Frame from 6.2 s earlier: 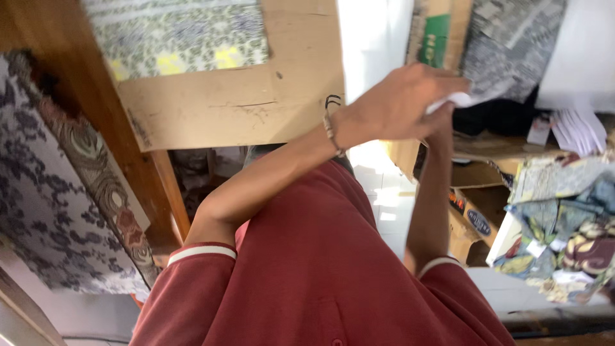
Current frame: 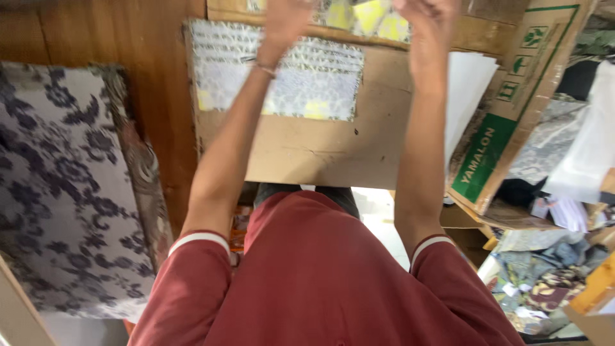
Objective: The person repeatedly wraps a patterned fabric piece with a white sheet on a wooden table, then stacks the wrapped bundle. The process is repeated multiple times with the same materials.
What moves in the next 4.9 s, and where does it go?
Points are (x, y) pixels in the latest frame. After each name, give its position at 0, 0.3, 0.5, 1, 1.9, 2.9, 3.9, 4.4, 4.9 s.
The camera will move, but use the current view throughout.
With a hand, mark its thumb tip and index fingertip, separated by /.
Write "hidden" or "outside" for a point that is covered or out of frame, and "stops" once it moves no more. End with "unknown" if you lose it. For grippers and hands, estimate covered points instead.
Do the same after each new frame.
green and yellow patterned fabric piece: (360, 15) (496, 13) (454, 60) (287, 137) (282, 118) (223, 101) stops
translucent white sheet: (463, 101) (463, 101) (463, 101) (463, 101) (463, 101) (463, 101) (463, 101) (463, 101) (452, 192)
right hand: (396, 8)/outside (483, 60)/(511, 34) (502, 148)/(546, 101) (342, 203)/(345, 199) (325, 118)/(329, 115) (404, 122)/(418, 110) unknown

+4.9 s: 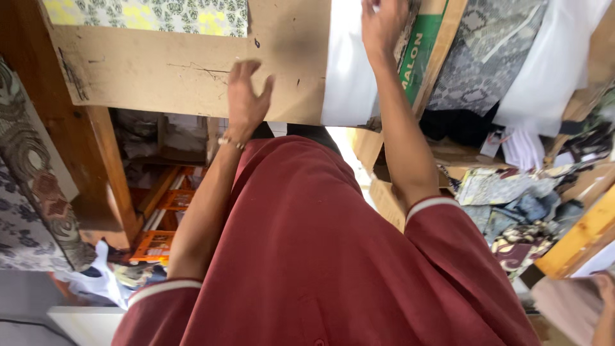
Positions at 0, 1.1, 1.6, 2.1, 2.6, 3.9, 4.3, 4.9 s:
translucent white sheet: (351, 53) (87, 26) (110, 18) (112, 16) (45, 0) stops
green and yellow patterned fabric piece: outside outside outside outside outside outside outside (44, 45)
left hand: (273, 77)/(261, 64) outside unknown
right hand: outside (169, 68)/(173, 63) outside outside outside outside outside (162, 51)/(168, 48)

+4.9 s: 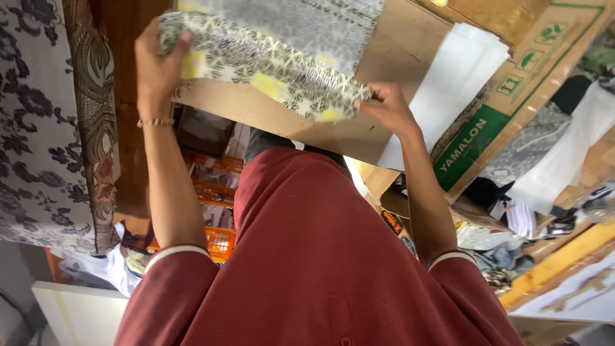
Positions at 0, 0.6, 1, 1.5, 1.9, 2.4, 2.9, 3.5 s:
green and yellow patterned fabric piece: (269, 69) (280, 54) (292, 43) (296, 40) (302, 43) (300, 35) stops
translucent white sheet: (447, 88) (447, 88) (447, 88) (447, 88) (447, 88) (447, 88) (429, 114) (479, 124)
left hand: (192, 35)/(190, 26) (202, 17)/(194, 7) (212, 8)/outside (221, 30)/(205, 4) (222, 31)/(207, 13) (217, 51)/(176, 33) (326, 127)/(317, 107) (500, 135)/(485, 118)
right hand: (357, 102)/(362, 101) (369, 66)/(374, 63) (368, 56)/(374, 52) (366, 76)/(389, 52) (365, 80)/(398, 51) (459, 75)/(487, 69) (452, 64)/(454, 68) (481, 130)/(496, 132)

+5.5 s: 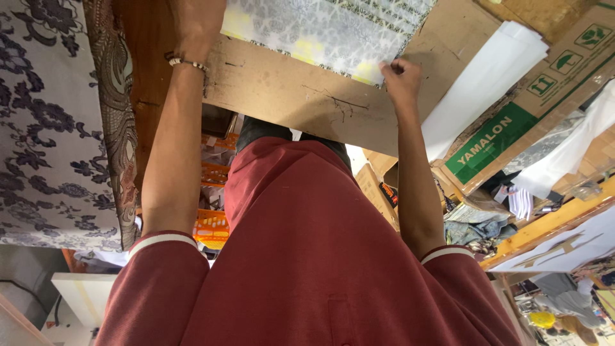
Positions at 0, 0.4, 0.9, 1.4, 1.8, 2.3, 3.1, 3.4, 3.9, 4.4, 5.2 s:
green and yellow patterned fabric piece: hidden outside outside outside outside outside (372, 102) (296, 87) (305, 42) (313, 36) (313, 36)
translucent white sheet: (478, 88) (478, 88) (478, 88) (478, 88) (478, 88) (478, 88) (478, 88) (478, 88) (478, 88) (478, 88) (447, 111)
right hand: (383, 66)/(387, 74) (389, 56)/(401, 47) outside outside outside outside (411, 126)/(414, 118) (363, 103)/(367, 91) (380, 66)/(387, 54) (417, 70)/(438, 52) (474, 67)/(483, 58)

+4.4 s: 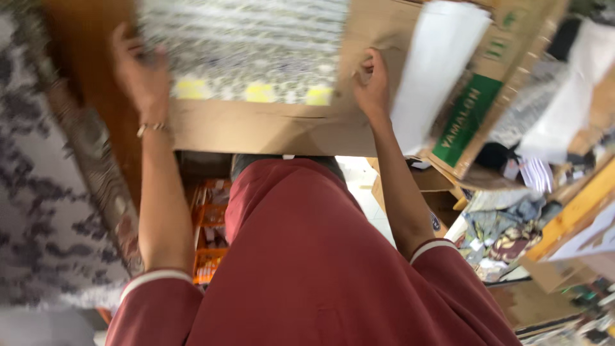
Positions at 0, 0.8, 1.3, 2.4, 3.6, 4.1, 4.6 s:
translucent white sheet: (434, 75) (409, 102) (461, 119) (221, 89) (175, 90) stops
left hand: (160, 54)/(132, 32) (339, 132)/(334, 113) (482, 127)/(469, 116) (158, 78)/(155, 76) (160, 95)/(130, 83) (156, 83)/(132, 69) outside
right hand: (357, 74)/(368, 53) (417, 56)/(422, 46) (447, 131)/(461, 126) (306, 92)/(311, 89) unknown

